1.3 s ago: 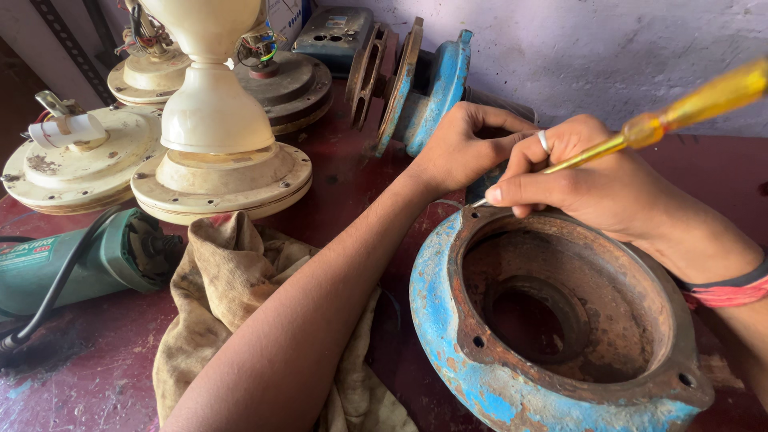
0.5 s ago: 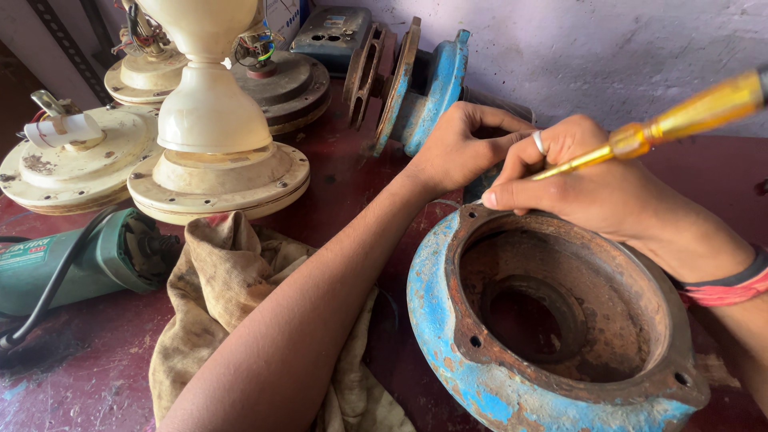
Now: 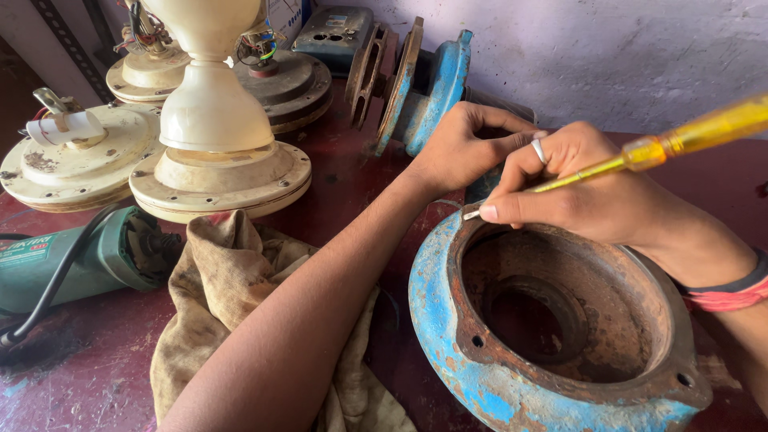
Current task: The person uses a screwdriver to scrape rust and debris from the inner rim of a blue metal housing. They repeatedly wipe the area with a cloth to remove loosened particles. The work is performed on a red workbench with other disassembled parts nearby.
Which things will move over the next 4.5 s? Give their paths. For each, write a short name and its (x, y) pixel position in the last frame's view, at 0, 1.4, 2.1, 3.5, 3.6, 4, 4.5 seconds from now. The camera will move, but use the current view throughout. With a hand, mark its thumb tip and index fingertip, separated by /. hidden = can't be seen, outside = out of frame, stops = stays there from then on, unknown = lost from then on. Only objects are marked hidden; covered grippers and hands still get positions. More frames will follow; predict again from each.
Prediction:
yellow-handled screwdriver: (643, 154) (650, 153) (642, 135) (648, 171) (645, 157) (646, 157) (640, 165)
left hand: (533, 141)/(539, 136) (533, 140)/(540, 135) (532, 141)/(541, 135) (534, 141)/(537, 137) (534, 140)/(540, 137) (534, 141)/(537, 138) (528, 143)/(552, 124)
right hand: (490, 215)/(495, 219) (493, 217)/(498, 221) (494, 205)/(512, 215) (489, 214)/(502, 220) (487, 216)/(504, 226) (485, 218)/(500, 225) (488, 205)/(501, 215)

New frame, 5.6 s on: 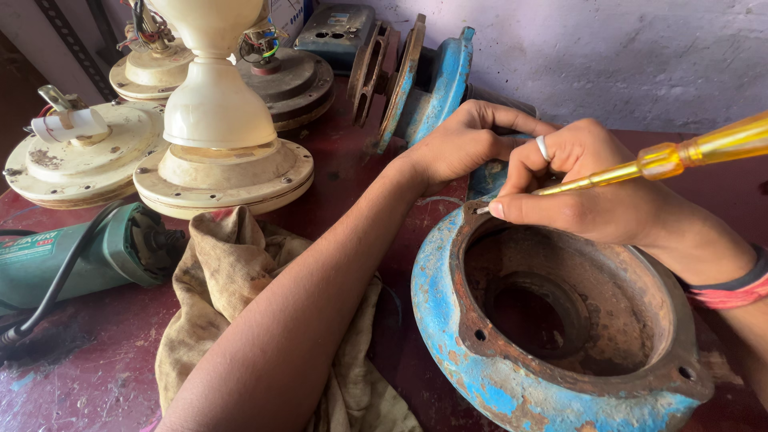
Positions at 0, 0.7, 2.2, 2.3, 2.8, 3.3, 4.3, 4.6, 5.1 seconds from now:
yellow-handled screwdriver: (659, 162) (657, 149) (649, 167) (660, 157) (649, 161) (648, 170) (644, 172) (647, 169) (650, 157)
right hand: (502, 211)/(514, 215) (500, 209)/(516, 218) (496, 211)/(515, 217) (491, 209)/(508, 217) (494, 202)/(510, 209) (490, 208)/(504, 214) (493, 205)/(505, 210) (486, 215)/(498, 217) (492, 208)/(507, 214)

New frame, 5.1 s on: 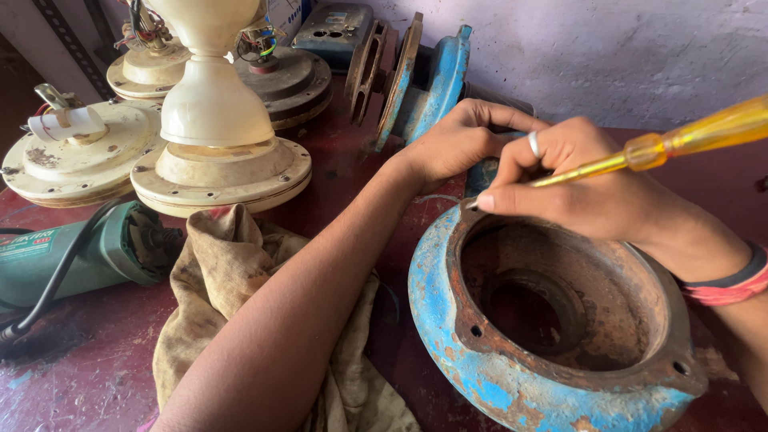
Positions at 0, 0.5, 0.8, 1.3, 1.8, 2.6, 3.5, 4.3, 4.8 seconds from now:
yellow-handled screwdriver: (644, 152) (650, 142) (643, 143) (639, 145) (662, 119) (652, 132) (645, 126) stops
right hand: (487, 205)/(502, 211) (499, 196)/(523, 205) (497, 196)/(522, 207) (495, 197)/(508, 207) (504, 189)/(529, 202) (496, 193)/(523, 205) stops

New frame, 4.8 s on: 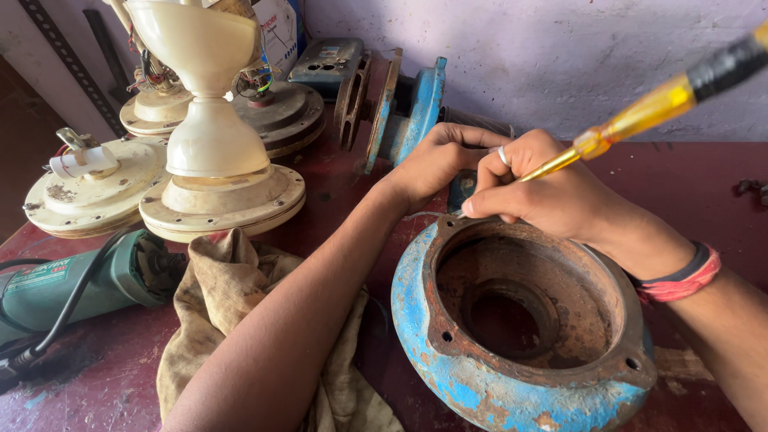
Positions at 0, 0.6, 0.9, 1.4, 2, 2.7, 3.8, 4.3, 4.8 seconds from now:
yellow-handled screwdriver: (590, 144) (595, 135) (593, 133) (588, 150) (594, 137) (597, 146) (601, 149) (590, 192) (606, 182)
stained beige cloth: (244, 316) (244, 316) (244, 316) (244, 316) (244, 316) (244, 316) (244, 316) (244, 316) (293, 371)
left hand: (490, 161)/(517, 149) (489, 163)/(516, 149) (489, 163)/(516, 149) (490, 164)/(515, 152) (491, 162)/(518, 149) (491, 162)/(514, 150) (490, 164)/(513, 150) (437, 70)/(483, 53) (321, 308)/(344, 298)
right hand: (468, 208)/(497, 218) (472, 204)/(498, 212) (470, 205)/(501, 214) (468, 210)/(489, 222) (466, 212)/(495, 222) (462, 209)/(481, 223) (464, 207)/(479, 218) (460, 216)/(479, 225) (474, 207)/(491, 218)

